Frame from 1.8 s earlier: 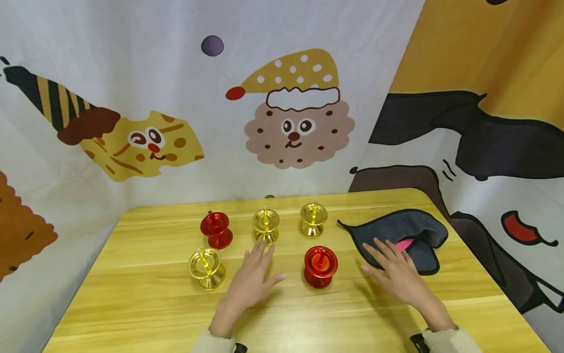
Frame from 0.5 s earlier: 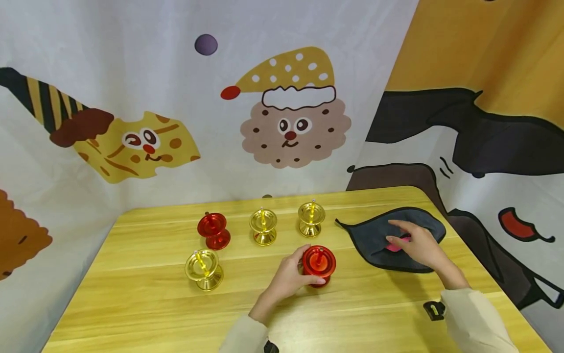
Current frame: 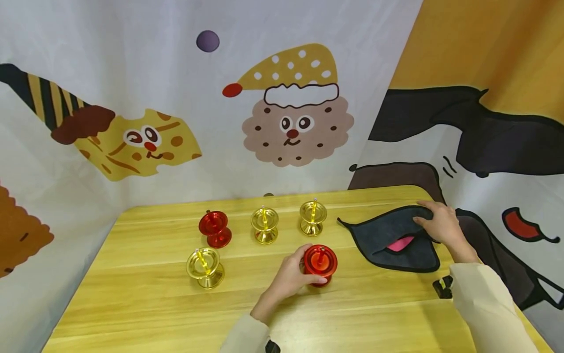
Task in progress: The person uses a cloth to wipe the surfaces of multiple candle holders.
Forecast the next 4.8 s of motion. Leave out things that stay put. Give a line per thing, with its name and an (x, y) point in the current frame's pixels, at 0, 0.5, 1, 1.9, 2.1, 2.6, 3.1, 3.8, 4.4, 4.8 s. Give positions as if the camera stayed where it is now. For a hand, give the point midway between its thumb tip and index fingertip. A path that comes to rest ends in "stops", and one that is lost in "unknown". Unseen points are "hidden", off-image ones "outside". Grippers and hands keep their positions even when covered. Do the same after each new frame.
gray and pink cloth: (397, 237) (395, 240) (382, 242) (350, 263) (350, 263) (348, 263) (347, 263) (346, 264) (345, 264) (349, 260)
left hand: (321, 262) (322, 263) (325, 260) (329, 265) (330, 264) (333, 266) (335, 266) (326, 258) (329, 262) (317, 254)
right hand: (419, 211) (418, 224) (393, 220) (340, 262) (336, 262) (332, 267) (337, 265) (336, 260) (331, 268) (358, 242)

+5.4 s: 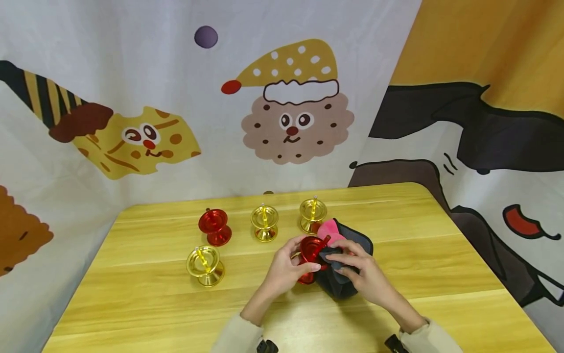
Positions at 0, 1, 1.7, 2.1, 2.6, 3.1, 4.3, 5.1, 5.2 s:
red candle holder: (310, 257) (311, 253) (312, 252) (320, 260) (309, 249) (310, 256) (320, 273) (320, 265) (320, 265)
right hand: (334, 266) (335, 256) (333, 255) (333, 246) (328, 256) (330, 257) (332, 257) (337, 251) (337, 250)

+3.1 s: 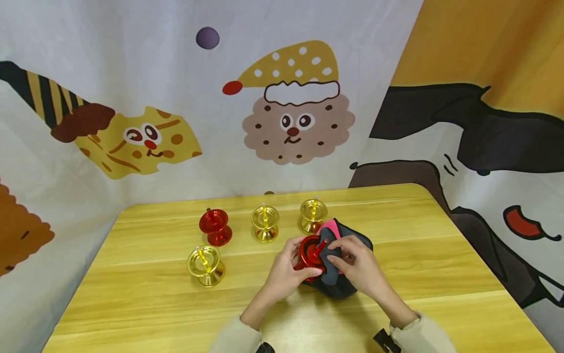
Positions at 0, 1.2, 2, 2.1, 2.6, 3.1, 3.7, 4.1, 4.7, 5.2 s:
red candle holder: (310, 256) (321, 273) (320, 266) (320, 266) (305, 251) (312, 248) (313, 245) (311, 246) stops
left hand: (317, 255) (320, 262) (319, 256) (319, 256) (302, 238) (312, 245) (312, 253) (311, 255) (318, 257) (317, 258)
right hand: (330, 257) (332, 258) (337, 252) (337, 251) (346, 248) (337, 253) (335, 246) (333, 252) (322, 255) (325, 255)

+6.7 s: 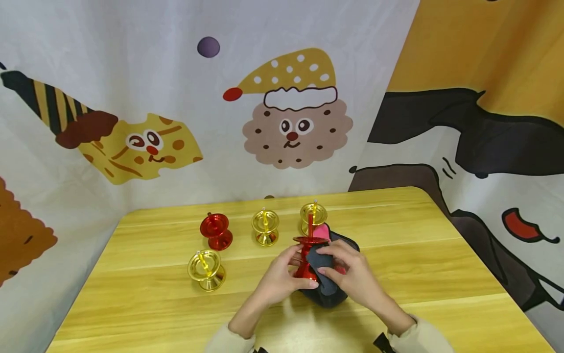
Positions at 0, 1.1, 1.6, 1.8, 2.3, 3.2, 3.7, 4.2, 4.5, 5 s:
red candle holder: (306, 257) (309, 262) (318, 266) stops
gold candle holder: (207, 270) (207, 270) (207, 270) (207, 270) (207, 270) (207, 270) (207, 270) (207, 269) (208, 270) (236, 258)
gray and pink cloth: (329, 269) (342, 258) (362, 246) (361, 247) (358, 252) (356, 253) (357, 253) (358, 253) (358, 253) (363, 246)
left hand: (315, 264) (306, 254) (316, 263) (319, 262) (310, 232) (238, 244) (198, 258) (201, 264) (204, 266) (234, 252)
right hand: (319, 264) (357, 244) (382, 230) (378, 232) (375, 239) (371, 255) (372, 256) (374, 256) (375, 253) (380, 231)

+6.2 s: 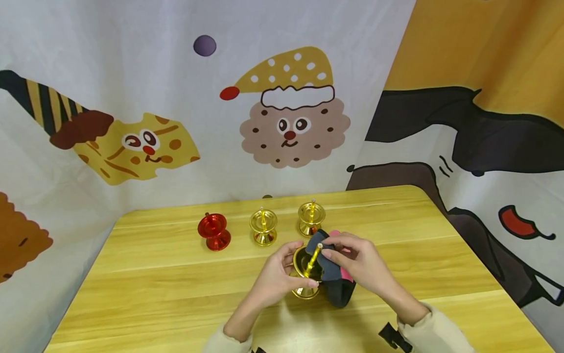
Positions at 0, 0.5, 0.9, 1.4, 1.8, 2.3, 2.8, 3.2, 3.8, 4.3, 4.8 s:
gold candle holder: (307, 271) (303, 272) (303, 269) (300, 268) (297, 265) (302, 261) (301, 263) (302, 264) (296, 256) (303, 265) (297, 250)
gray and pink cloth: (334, 269) (330, 269) (330, 269) (331, 267) (343, 259) (333, 262) (333, 264) (343, 257) (330, 263) (332, 266) (333, 275)
left hand: (311, 262) (312, 265) (313, 262) (314, 260) (304, 257) (311, 249) (313, 253) (305, 252) (300, 247) (307, 258) (304, 248)
right hand: (324, 251) (318, 263) (317, 262) (319, 258) (339, 240) (320, 248) (321, 255) (337, 240) (317, 256) (322, 261) (320, 257)

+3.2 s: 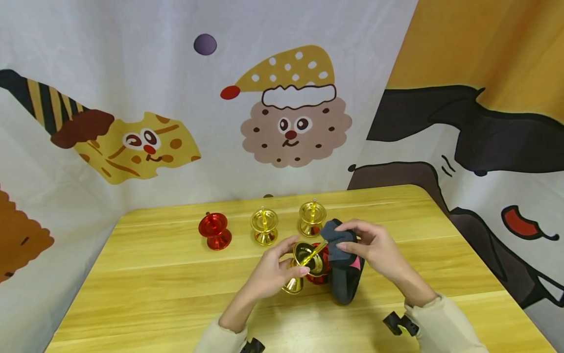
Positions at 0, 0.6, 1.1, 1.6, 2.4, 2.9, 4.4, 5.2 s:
gold candle holder: (302, 265) (297, 257) (303, 266) (298, 251) (303, 253) (307, 263) (307, 246) (302, 249)
gray and pink cloth: (344, 258) (330, 264) (333, 267) (334, 275) (338, 275) (341, 274) (337, 272) (333, 274)
right hand: (338, 241) (318, 256) (323, 262) (321, 257) (326, 251) (326, 250) (328, 245) (319, 253)

